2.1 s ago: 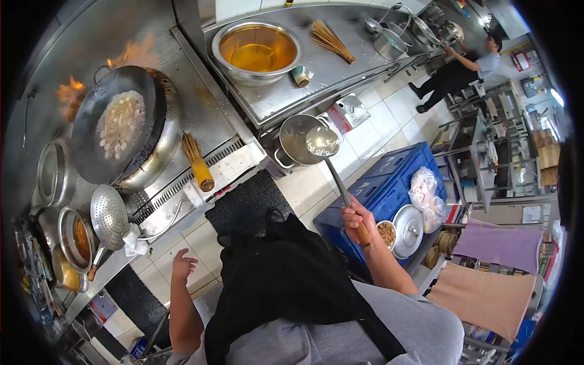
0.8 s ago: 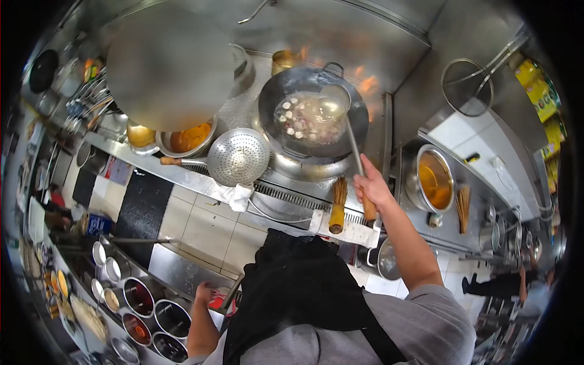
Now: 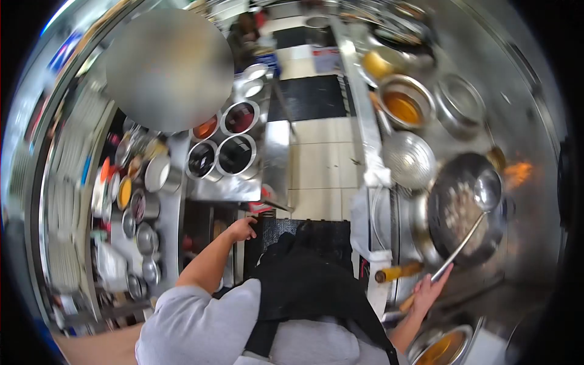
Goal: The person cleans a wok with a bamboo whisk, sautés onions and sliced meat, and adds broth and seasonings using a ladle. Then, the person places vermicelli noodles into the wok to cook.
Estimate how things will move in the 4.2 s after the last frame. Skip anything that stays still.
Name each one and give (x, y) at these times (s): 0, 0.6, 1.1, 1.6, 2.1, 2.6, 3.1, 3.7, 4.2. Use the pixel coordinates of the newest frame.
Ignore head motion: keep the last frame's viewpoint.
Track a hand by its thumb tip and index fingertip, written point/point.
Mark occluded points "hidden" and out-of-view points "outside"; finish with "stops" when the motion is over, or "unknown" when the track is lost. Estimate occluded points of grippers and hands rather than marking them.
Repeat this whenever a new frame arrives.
long steel ladle with wooden handle: (464, 243) (245, 147) (237, 164) (224, 157) (233, 166) (335, 187) (476, 279) (477, 273) (392, 190)
left hand: (250, 231)/(257, 222) (217, 238)/(221, 230) (217, 244)/(222, 238) (219, 237)/(224, 229) (223, 243)/(227, 233) (237, 251)/(240, 241) (272, 230)/(277, 222) (263, 229)/(271, 220) (245, 245)/(250, 234)
right hand: (429, 274)/(450, 265) (261, 196)/(269, 174) (242, 199)/(248, 175) (217, 191)/(238, 175) (245, 207)/(252, 183) (352, 241)/(349, 208) (457, 302)/(470, 287) (458, 288)/(470, 280) (399, 253)/(407, 222)

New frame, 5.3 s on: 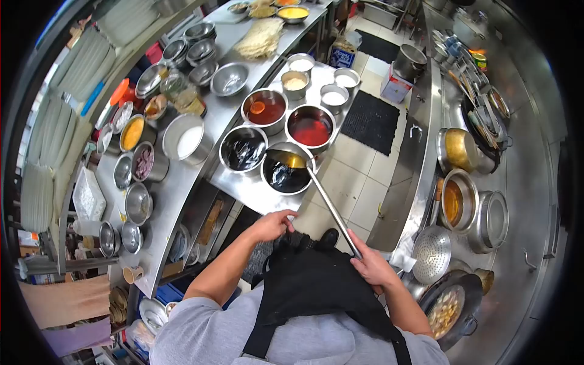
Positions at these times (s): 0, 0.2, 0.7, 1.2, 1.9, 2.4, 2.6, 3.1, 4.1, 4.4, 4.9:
long steel ladle with wooden handle: (327, 199) (351, 184) (421, 142) (418, 90) (391, 51) (371, 43) (366, 45) (364, 47) (367, 49) (372, 51) (367, 48)
small metal seasoning spoon: (285, 57) (285, 57) (285, 57) (288, 61) (296, 56) (291, 69) (293, 63) (293, 54) (304, 48) (288, 66) (291, 79)
left hand: (280, 229)/(296, 215) (313, 227)/(326, 214) (328, 121)/(326, 124) (284, 54)/(285, 60) (294, 49)/(292, 55) (283, 65)/(285, 66) (283, 59)/(286, 61) (290, 46)/(291, 52) (298, 40)/(300, 45) (283, 58)/(285, 63) (290, 71)/(289, 77)
right hand: (353, 260)/(353, 228) (380, 244)/(376, 212) (440, 194)/(429, 172) (432, 111)/(429, 107) (408, 67)/(402, 62) (394, 59)/(386, 54) (393, 61)/(383, 56) (390, 61)/(380, 58) (391, 62)/(381, 60) (397, 66)/(387, 62) (393, 62)/(383, 58)

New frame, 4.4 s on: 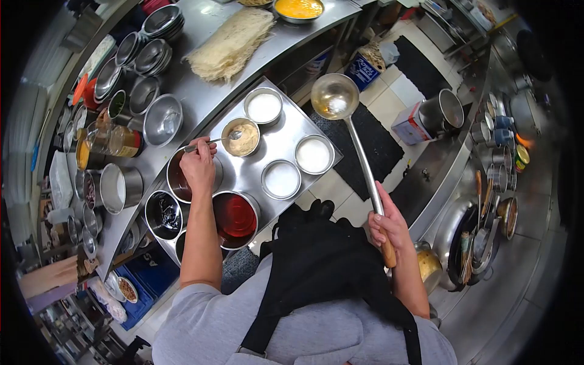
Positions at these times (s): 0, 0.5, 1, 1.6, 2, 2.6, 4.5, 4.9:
long steel ladle with wooden handle: (361, 157) (356, 151) (349, 159) (336, 160) (332, 160) (328, 164) hidden outside
small metal seasoning spoon: (215, 141) (229, 143) (221, 142) (214, 131) (227, 134) (219, 135) hidden hidden
white cloth: hidden hidden hidden hidden hidden hidden (295, 354) (280, 354)
left hand: (201, 138)/(209, 140) (226, 140)/(227, 141) (201, 143)/(209, 142) (205, 126)/(212, 132) (219, 129)/(225, 134) (205, 133)/(214, 134) unknown
right hand: (375, 219)/(376, 184) (369, 216)/(370, 179) (367, 225)/(367, 187) (357, 229)/(356, 190) (347, 225)/(348, 189) (338, 230)/(343, 195) unknown

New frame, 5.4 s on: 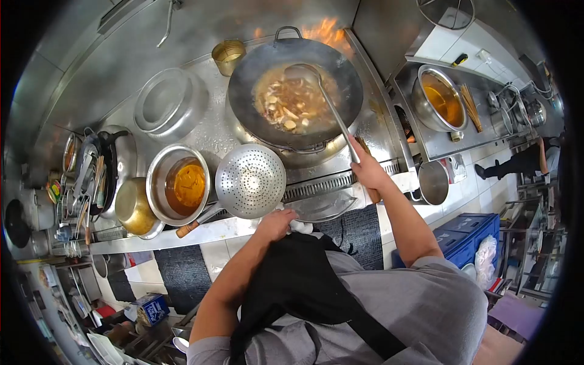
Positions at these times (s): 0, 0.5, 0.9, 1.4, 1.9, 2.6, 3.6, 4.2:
long steel ladle with wooden handle: (336, 114) (332, 128) stops
white cloth: (297, 224) (296, 223) (281, 227) (317, 204) hidden hidden hidden hidden
left hand: (287, 229)/(296, 217) (285, 227)/(286, 216) (275, 234)/(274, 221) (201, 268)/(187, 256) outside outside outside outside
right hand: (353, 165)/(352, 137) (311, 219)/(300, 208) (289, 237)/(275, 216) (321, 207)/(322, 187) (218, 242)/(213, 226) (108, 261)/(108, 259) (124, 346)/(130, 349) outside

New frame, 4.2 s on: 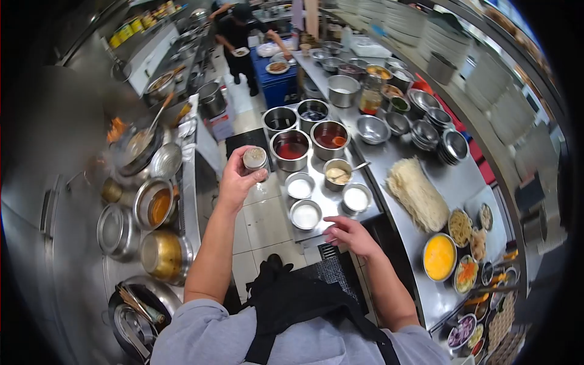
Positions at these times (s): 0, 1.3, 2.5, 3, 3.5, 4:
long steel ladle with wooden handle: (153, 123) (153, 123) (153, 115) (156, 107) (159, 99) (181, 109)
spice shaker with metal lid: (255, 161) (152, 139) (111, 118) (120, 120) (124, 125) (147, 97)
left hand: (268, 173)/(256, 151) (149, 139)/(150, 143) (117, 120)/(108, 120) (124, 122)/(117, 119) (126, 124)/(121, 127) (141, 100)/(143, 101)
right hand: (331, 231)/(325, 220) (152, 136)/(153, 137) (172, 95)/(168, 100) (174, 87)/(170, 92) (176, 86)/(173, 89) (192, 95)/(189, 95)

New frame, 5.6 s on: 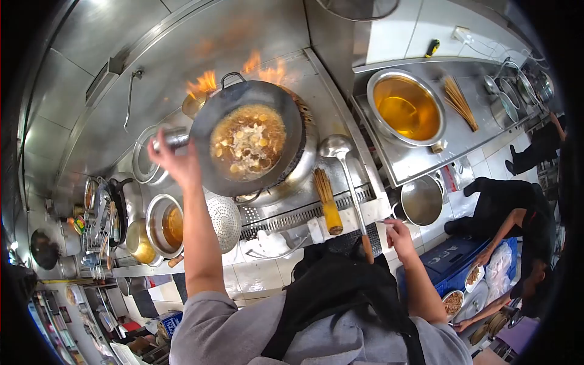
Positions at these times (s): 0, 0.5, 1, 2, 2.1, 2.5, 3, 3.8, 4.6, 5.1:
long steel ladle with wooden handle: (350, 189) (350, 189) (351, 186) (305, 163) (293, 171) (286, 160) (289, 148) (305, 154) (279, 138) (266, 157)
spice shaker with metal lid: (173, 139) (218, 130) (217, 136) (201, 162) (198, 171) (163, 242) (191, 237) (208, 175) outside hidden
left hand: (202, 140)/(176, 126) (222, 136)/(210, 119) (221, 144)/(210, 126) (206, 157)/(191, 167) (197, 171)/(193, 177) (162, 247)/(166, 240) (197, 233)/(182, 231) (207, 173)/(204, 183) outside unknown
right hand: (386, 227)/(384, 222) (377, 236)/(376, 231) (370, 243)/(377, 233) (342, 222)/(334, 189) (323, 224)/(315, 192) (294, 216)/(290, 184) (312, 200)/(304, 169) (366, 200)/(345, 176) (317, 183)/(297, 165) (291, 226)/(278, 206)

